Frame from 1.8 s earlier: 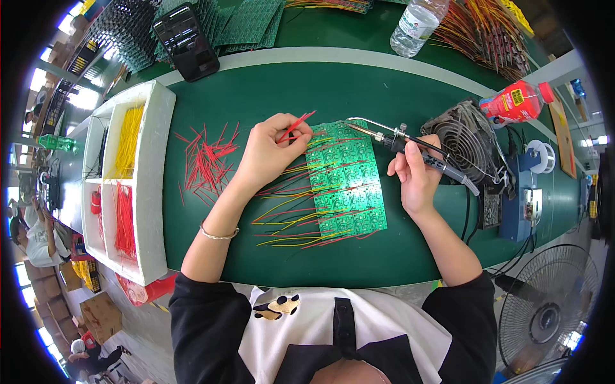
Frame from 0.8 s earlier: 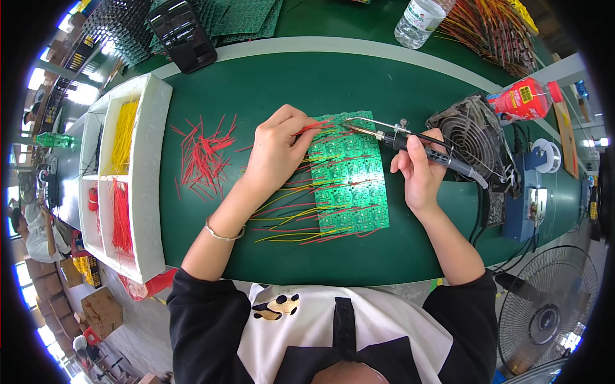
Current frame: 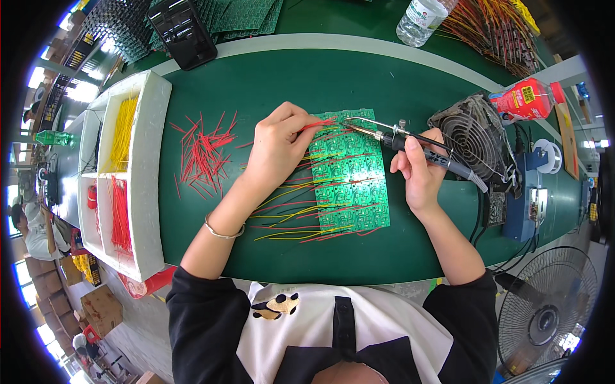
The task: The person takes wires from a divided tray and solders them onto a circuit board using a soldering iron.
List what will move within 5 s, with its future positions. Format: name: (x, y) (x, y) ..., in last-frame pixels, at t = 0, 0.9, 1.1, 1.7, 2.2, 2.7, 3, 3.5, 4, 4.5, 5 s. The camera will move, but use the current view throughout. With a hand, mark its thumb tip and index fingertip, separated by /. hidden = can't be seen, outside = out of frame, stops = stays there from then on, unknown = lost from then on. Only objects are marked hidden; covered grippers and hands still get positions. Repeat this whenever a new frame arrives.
soldering iron: (407, 145) (410, 144) (420, 143) (434, 146) (427, 160) (417, 161) (417, 162) (414, 162) (414, 160) (419, 158) (429, 163)
small bunch of red wires: (315, 125) (317, 124) (317, 123) (253, 111) (310, 135) (313, 145) (312, 145) (311, 145) (314, 143) (314, 142) (280, 118)
left hand: (316, 128)/(316, 122) (315, 127)/(317, 121) (315, 127)/(317, 121) (257, 121)/(254, 112) (315, 144)/(315, 137) (318, 149)/(320, 142) unknown
right hand: (410, 137)/(417, 149) (411, 137)/(416, 146) (422, 133)/(422, 143) (434, 134)/(431, 141) (433, 150)/(431, 158) (424, 152)/(427, 162) (424, 152)/(427, 162) (422, 152)/(424, 163) (422, 152)/(424, 163) (429, 149)/(428, 160) (439, 151)/(438, 163)

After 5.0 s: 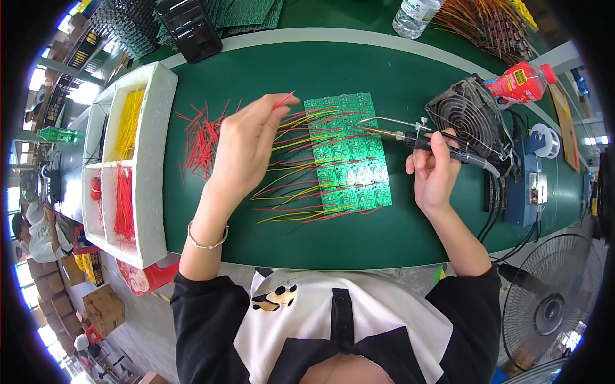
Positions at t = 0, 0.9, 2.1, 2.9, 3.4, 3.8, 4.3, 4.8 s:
soldering iron: (427, 144) (417, 159) stops
small bunch of red wires: (283, 101) (314, 158) (305, 152) (304, 153) (322, 153) (323, 155) stops
left hand: (281, 110)/(292, 102) (318, 163)/(313, 158) (313, 157)/(311, 152) (314, 157)/(311, 153) (315, 158)/(319, 152) stops
right hand: (436, 133)/(436, 144) (427, 151)/(428, 160) (427, 151)/(428, 161) stops

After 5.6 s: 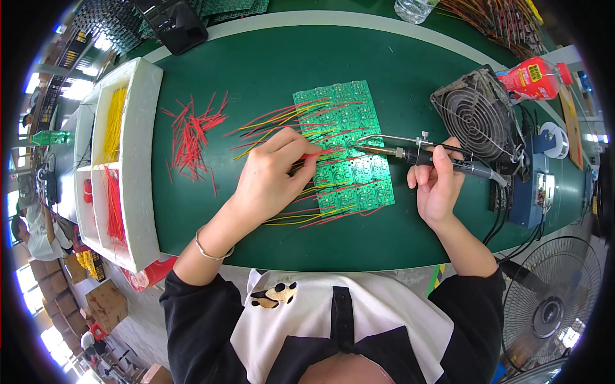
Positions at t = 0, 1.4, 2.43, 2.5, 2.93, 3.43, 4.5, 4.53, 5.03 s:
soldering iron: (426, 158) (429, 178) (427, 182) (427, 182) (428, 182) (430, 182) (432, 180) (432, 181) (452, 176)
small bunch of red wires: (318, 154) (318, 182) (318, 185) (318, 184) (320, 186) (320, 187) (320, 189) (320, 189) (318, 182)
left hand: (310, 158)/(313, 154) (315, 183)/(319, 177) (315, 186)/(320, 179) (315, 185)/(320, 180) (318, 185)/(322, 179) (320, 186)/(322, 179) (320, 185)/(324, 179) (319, 185)/(325, 179) (308, 182)/(319, 170)
right hand: (438, 148)/(438, 160) (441, 167)/(443, 177) (436, 172)/(439, 182) (435, 172)/(438, 182) (437, 171)/(440, 182) (441, 170)/(442, 181) (442, 169)/(444, 181) (442, 169)/(444, 181) (465, 167)/(463, 179)

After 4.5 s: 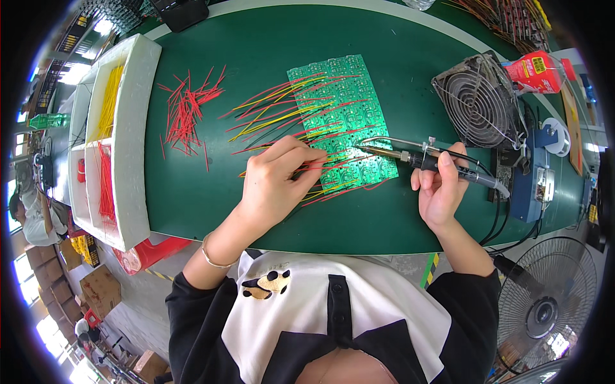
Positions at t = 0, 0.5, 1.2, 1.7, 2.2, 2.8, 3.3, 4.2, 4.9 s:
soldering iron: (431, 164) (453, 160) (437, 199) (423, 202) (418, 203) (417, 204) (416, 205) (477, 192) (454, 122)
green circuit board panel: (343, 122) (344, 123) (345, 115) (346, 144) stops
small bunch of red wires: (315, 166) (314, 157) (322, 198) (321, 173) (331, 169) (332, 168) (331, 169) hidden hidden
left hand: (315, 162)/(321, 155) (304, 157)/(315, 145) (312, 199)/(330, 179) (305, 175)/(310, 170) (318, 169)/(320, 164) (317, 170)/(321, 164) (316, 170)/(321, 165) (293, 151)/(308, 132) (331, 87)/(335, 77)
right hand: (443, 152)/(444, 164) (466, 151)/(464, 164) (453, 191)/(447, 202) (438, 194)/(433, 204) (432, 196)/(429, 204) (430, 194)/(427, 206) (429, 193)/(425, 207) (497, 194)/(483, 201) (464, 116)/(454, 119)

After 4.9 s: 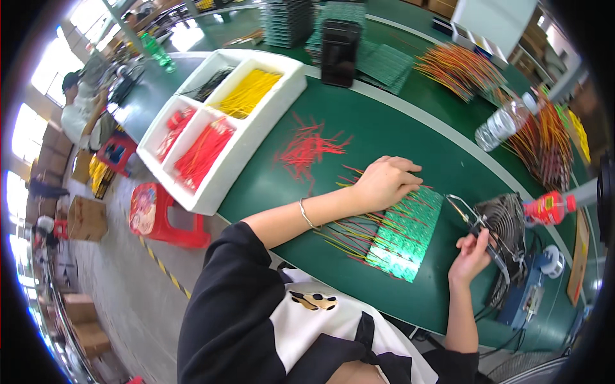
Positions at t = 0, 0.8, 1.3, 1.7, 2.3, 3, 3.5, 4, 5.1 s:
soldering iron: (480, 235) (475, 227) (476, 230) (477, 230) (475, 244) (476, 240) (472, 238) (472, 236) (463, 236)
small bunch of black wires: hidden hidden hidden hidden (202, 43) (239, 13) (367, 8) (422, 122) (395, 187)
left hand: (415, 185)/(419, 180) (239, 379)/(234, 314) (158, 61)/(162, 31) (220, 83)/(217, 82) (204, 45)/(204, 45) (240, 25)/(241, 23) (364, 23)/(361, 18) (410, 123)/(395, 137) (401, 191)/(406, 188)
right hand: (488, 232)/(481, 234) (489, 230)/(483, 233) (486, 229)/(480, 233) (485, 228)/(484, 231) (482, 240)/(478, 243) (481, 236)/(477, 243) (479, 234)/(476, 239) (479, 229)/(476, 235) (471, 232)/(469, 241)

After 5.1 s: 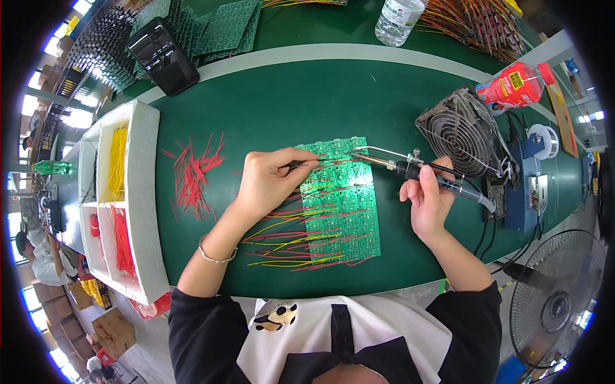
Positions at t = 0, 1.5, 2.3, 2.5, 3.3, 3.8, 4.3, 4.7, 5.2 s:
soldering iron: (416, 174) (416, 176) (417, 175) (417, 175) (422, 171) (428, 171) (429, 178) (423, 184) hidden
small bunch of black wires: (300, 163) (301, 164) (300, 163) (300, 164) (300, 164) (273, 126) (305, 187) (312, 191) (330, 190)
left hand: (309, 162)/(313, 156) (311, 162)/(313, 157) (313, 163)/(313, 156) (314, 164)/(314, 157) (312, 164)/(312, 158) (265, 131)/(271, 124) (319, 182)/(323, 176) (319, 187)/(325, 181) (318, 193)/(327, 186)
right hand: (424, 165)/(427, 175) (427, 166)/(427, 176) (426, 166)/(428, 175) (425, 166)/(429, 176) (435, 161)/(433, 171) (440, 160)/(437, 167) (435, 168)/(434, 176) (434, 173)/(433, 181) unknown

